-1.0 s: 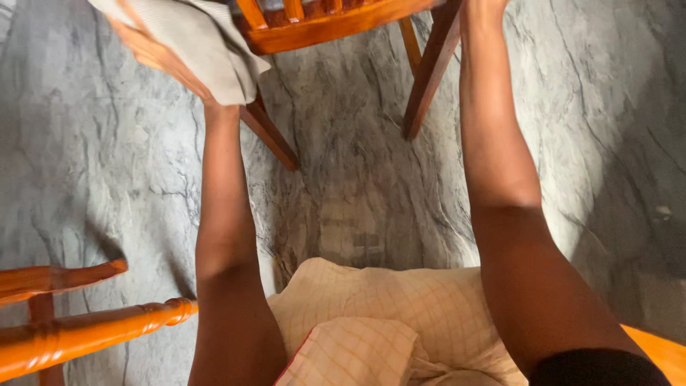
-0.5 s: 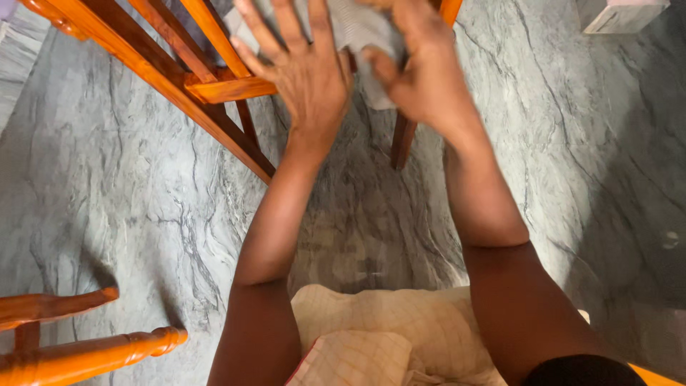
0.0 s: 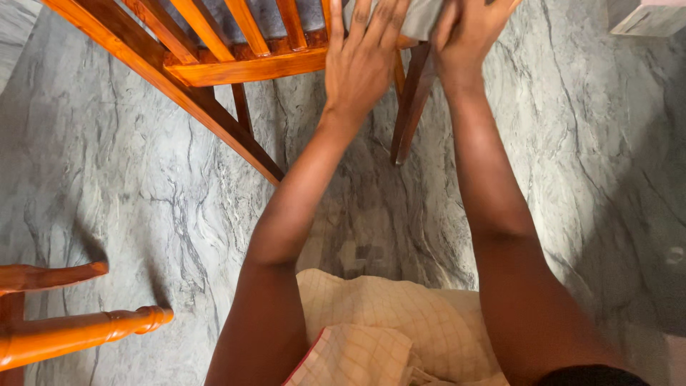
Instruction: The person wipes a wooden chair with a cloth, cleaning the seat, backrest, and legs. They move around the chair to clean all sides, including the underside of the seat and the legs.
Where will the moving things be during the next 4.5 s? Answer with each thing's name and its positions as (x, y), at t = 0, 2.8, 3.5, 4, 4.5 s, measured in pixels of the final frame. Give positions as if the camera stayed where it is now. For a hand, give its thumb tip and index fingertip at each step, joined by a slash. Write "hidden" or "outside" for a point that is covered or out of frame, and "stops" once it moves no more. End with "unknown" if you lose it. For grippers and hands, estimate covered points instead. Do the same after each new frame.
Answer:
grey cleaning cloth: (420, 17) (420, 85) (392, 131) (400, 129) (361, 162)
wooden chair with slatted back and blue seat: (284, 51) (284, 51) (284, 51) (342, 35) (340, 58)
left hand: (384, 42)/outside (415, 104)/(409, 70) (363, 112)/(363, 87) (324, 84)/(233, 22) (228, 43)/(178, 4)

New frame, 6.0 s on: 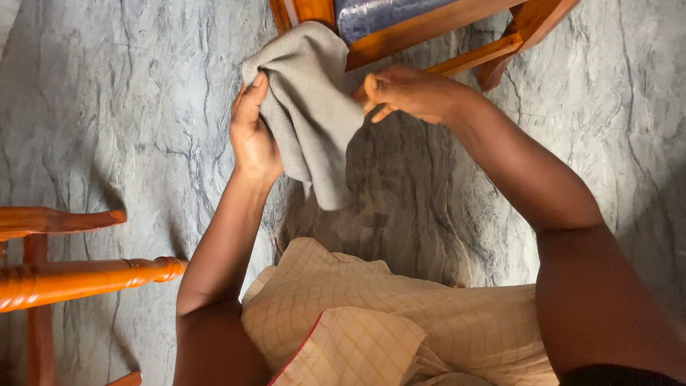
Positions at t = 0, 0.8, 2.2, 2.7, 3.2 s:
grey cleaning cloth: (309, 105) (309, 64) (347, 141) (352, 114) (462, 88)
left hand: (257, 78)/(276, 64) (268, 36)/(261, 27) (336, 145)/(330, 127) (339, 129)/(322, 123) (423, 70)/(424, 67)
right hand: (362, 87)/(360, 101) (343, 51)/(357, 46) (365, 158)/(356, 145) (369, 112)/(373, 101) (508, 66)/(505, 71)

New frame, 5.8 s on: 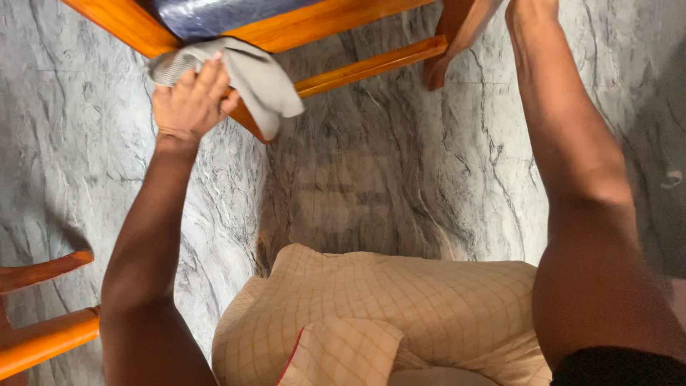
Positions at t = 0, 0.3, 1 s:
grey cleaning cloth: (249, 81) (179, 44) (408, 54)
left hand: (227, 96)/(214, 69) (175, 52)/(149, 1) (387, 63)/(399, 29)

